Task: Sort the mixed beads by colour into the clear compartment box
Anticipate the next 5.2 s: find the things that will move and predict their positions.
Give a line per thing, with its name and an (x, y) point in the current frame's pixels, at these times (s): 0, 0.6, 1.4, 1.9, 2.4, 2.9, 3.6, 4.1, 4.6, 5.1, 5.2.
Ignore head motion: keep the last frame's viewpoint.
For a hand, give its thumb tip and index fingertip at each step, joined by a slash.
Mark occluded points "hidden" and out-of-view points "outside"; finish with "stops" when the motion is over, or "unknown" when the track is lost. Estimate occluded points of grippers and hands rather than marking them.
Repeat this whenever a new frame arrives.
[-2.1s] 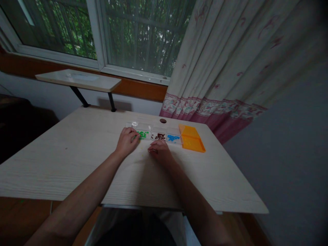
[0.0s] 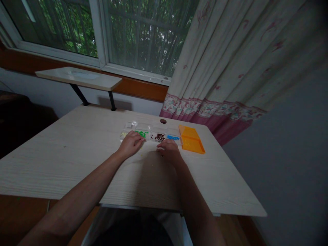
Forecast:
left hand: (144, 140)/(145, 141) (148, 146)/(150, 145) (148, 145)/(148, 145) (147, 144)/(147, 144) (129, 129)/(129, 130) (129, 132)/(132, 131) (154, 167)/(155, 164) (153, 160)/(151, 158) (150, 155)/(150, 155) (152, 148)/(150, 147) (152, 147)/(150, 147)
right hand: (159, 149)/(157, 147) (151, 144)/(150, 144) (151, 144)/(147, 142) (151, 144)/(146, 142) (158, 142)/(154, 138) (164, 141)/(160, 138) (165, 155)/(162, 156) (165, 151)/(162, 151) (161, 147)/(160, 148) (153, 145)/(151, 147) (153, 145)/(151, 147)

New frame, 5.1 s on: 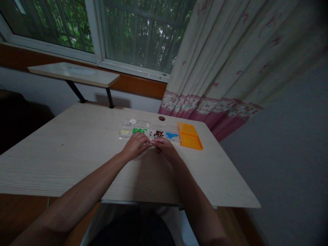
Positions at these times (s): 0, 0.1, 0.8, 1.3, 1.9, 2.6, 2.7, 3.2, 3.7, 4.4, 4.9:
left hand: (151, 145)/(150, 144) (151, 144)/(149, 144) (146, 137)/(146, 138) (125, 126)/(125, 126) (132, 129)/(133, 130) (152, 144)/(151, 142) (152, 144)/(151, 142) (142, 134)/(142, 137) (126, 126)/(123, 131) (124, 125)/(121, 130) (141, 135)/(137, 138)
right hand: (152, 142)/(151, 144) (152, 142)/(150, 144) (152, 142)/(149, 140) (152, 152)/(151, 151) (153, 144)/(153, 145) (151, 141)/(150, 144) (151, 141)/(150, 143) (160, 137)/(158, 138) (158, 145)/(157, 147) (159, 144)/(158, 145) (167, 134)/(166, 134)

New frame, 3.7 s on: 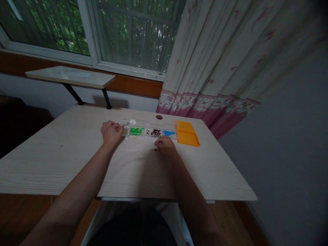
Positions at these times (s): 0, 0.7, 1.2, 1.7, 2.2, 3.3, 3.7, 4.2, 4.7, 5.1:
dark brown bead: (156, 150) (156, 150) (156, 150) (156, 150) (156, 150) (156, 150) (156, 150) (155, 149) (149, 147) (149, 147)
left hand: (123, 126)/(120, 130) (121, 124)/(118, 129) (138, 134)/(134, 137) (139, 134)/(135, 138) (138, 133)/(134, 137) (138, 134)/(135, 138) (138, 134)/(135, 138) (134, 135)/(137, 134) (134, 139)/(138, 139) (137, 144)/(144, 144)
right hand: (156, 143)/(155, 145) (157, 142)/(155, 143) (164, 132)/(163, 132) (164, 132)/(162, 131) (164, 138)/(164, 139) (163, 133)/(162, 133) (160, 137)/(159, 137) (158, 150)/(155, 150) (152, 146)/(148, 145) (152, 144)/(149, 145)

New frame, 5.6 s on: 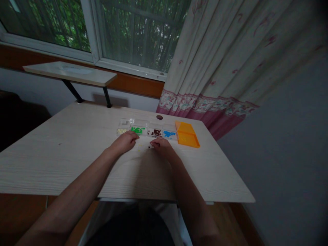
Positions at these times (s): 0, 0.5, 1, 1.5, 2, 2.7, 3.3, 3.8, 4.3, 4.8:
left hand: (134, 140)/(140, 139) (136, 143)/(142, 142) (141, 147)/(145, 145) (144, 144)/(147, 144) (145, 147)/(147, 146) (145, 147)/(148, 146) (146, 146)/(148, 147) (142, 140)/(144, 140) (126, 134)/(130, 128) (131, 132)/(132, 130)
right hand: (153, 144)/(150, 144) (153, 144)/(150, 144) (153, 149)/(150, 147) (154, 146)/(151, 147) (152, 148)/(150, 147) (152, 142)/(152, 142) (163, 132)/(162, 132) (162, 133)/(161, 132) (171, 138)/(175, 128) (176, 137)/(178, 133)

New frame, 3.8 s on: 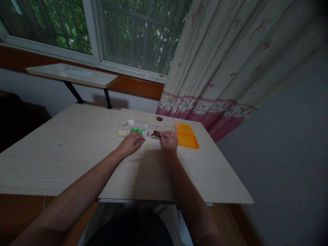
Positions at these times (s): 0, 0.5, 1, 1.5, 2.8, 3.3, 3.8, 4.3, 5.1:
left hand: (141, 141)/(144, 141) (126, 135)/(130, 129) (131, 133)/(132, 132) (131, 134)/(132, 135) (145, 150)/(146, 147) (146, 147)/(145, 148) (145, 143)/(144, 144) (145, 141)/(143, 142) (145, 138)/(142, 142)
right hand: (162, 134)/(160, 134) (171, 140)/(174, 130) (176, 138)/(178, 134) (176, 138)/(177, 137) (149, 148)/(148, 148) (150, 146)/(149, 146) (184, 136)/(183, 136) unknown

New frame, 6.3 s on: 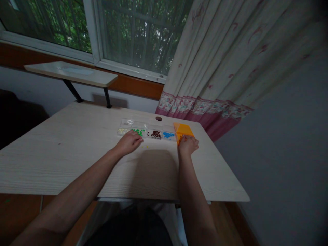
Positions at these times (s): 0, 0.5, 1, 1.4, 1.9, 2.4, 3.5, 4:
left hand: (142, 140)/(142, 142) (143, 147)/(143, 147) (144, 145)/(143, 146) (145, 137)/(143, 140) (145, 138)/(143, 141) (145, 137)/(143, 141) (145, 141)/(145, 143) (147, 147)/(148, 147)
right hand: (180, 133)/(184, 131) (161, 135)/(159, 135) (154, 137)/(152, 137) (146, 141)/(145, 138) stops

